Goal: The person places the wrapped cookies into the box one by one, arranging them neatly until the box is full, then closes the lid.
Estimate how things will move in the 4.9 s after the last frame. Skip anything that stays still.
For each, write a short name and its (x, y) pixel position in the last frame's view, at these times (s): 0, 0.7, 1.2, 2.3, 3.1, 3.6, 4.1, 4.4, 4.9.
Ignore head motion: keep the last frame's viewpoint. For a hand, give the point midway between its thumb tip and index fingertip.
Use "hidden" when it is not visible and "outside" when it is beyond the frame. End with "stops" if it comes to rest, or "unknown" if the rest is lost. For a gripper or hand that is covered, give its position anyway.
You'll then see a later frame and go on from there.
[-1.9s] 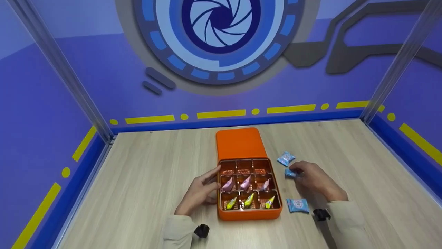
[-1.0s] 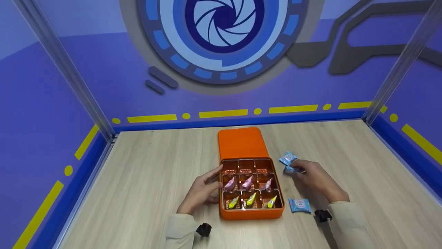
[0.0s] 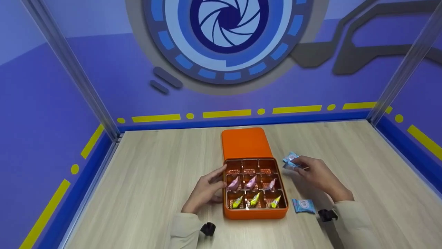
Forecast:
blue wrapped cookie: (291, 164) (286, 161) (280, 159) (264, 163) (256, 164) (251, 163) (246, 160) (241, 160) (238, 162)
right hand: (294, 169) (290, 165) (282, 164) (268, 167) (259, 167) (254, 166) (249, 163) (244, 163) (241, 164)

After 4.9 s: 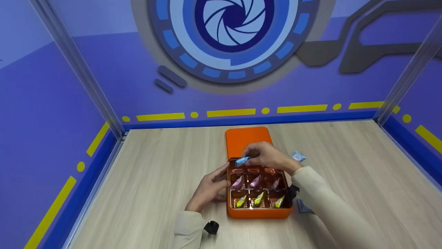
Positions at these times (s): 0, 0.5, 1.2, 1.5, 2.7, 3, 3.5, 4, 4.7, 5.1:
blue wrapped cookie: (242, 161) (240, 163) (239, 166) stops
right hand: (245, 163) (243, 166) (242, 168) (242, 167) (240, 166) (242, 164) (249, 161) (260, 161) (274, 160) (279, 158)

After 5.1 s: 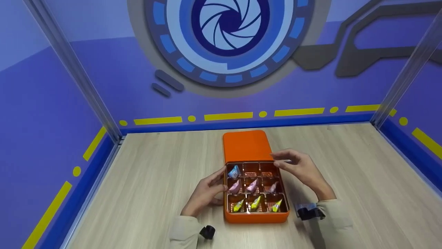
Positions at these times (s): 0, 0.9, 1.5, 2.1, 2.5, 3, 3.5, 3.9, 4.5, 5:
right hand: (276, 162) (291, 155) (296, 155) (297, 159) (294, 163) (292, 167) (295, 172) (297, 168) (301, 166) (302, 165)

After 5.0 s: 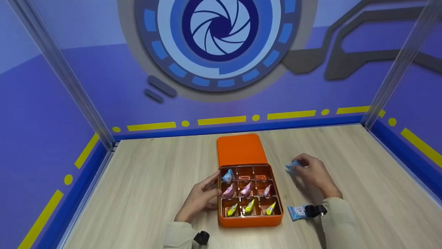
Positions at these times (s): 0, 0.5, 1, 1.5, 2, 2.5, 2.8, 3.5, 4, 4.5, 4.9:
blue wrapped cookie: (293, 166) (294, 166) (295, 170) (295, 170) (294, 168) (289, 166) (284, 164) (273, 162) (264, 164) (257, 165) (251, 166)
right hand: (295, 167) (298, 169) (298, 172) (298, 172) (297, 171) (294, 169) (288, 167) (277, 164) (267, 166) (260, 167) (254, 168)

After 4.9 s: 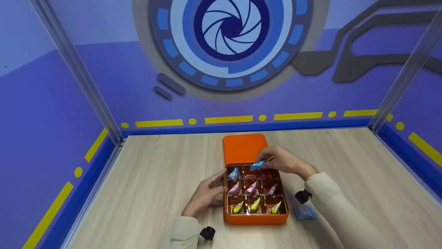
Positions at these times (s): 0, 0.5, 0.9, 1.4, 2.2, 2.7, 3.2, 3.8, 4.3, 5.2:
blue wrapped cookie: (258, 165) (253, 168) (252, 169) stops
right hand: (261, 167) (257, 170) (254, 171) (254, 173) (253, 174) (253, 173) (252, 174) (257, 175) (266, 179) (286, 191)

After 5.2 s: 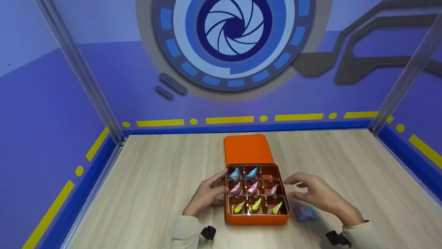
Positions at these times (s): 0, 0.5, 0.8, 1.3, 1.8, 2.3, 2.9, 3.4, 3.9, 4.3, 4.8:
blue wrapped cookie: (305, 213) (305, 213) (305, 213) (303, 212) (305, 209) (305, 207) (307, 203) (307, 197) (303, 186) (297, 179) (291, 175)
right hand: (287, 191) (299, 199) (302, 207) (304, 212) (305, 214) (305, 210) (306, 206) (307, 200) (303, 190) (298, 184) (292, 178)

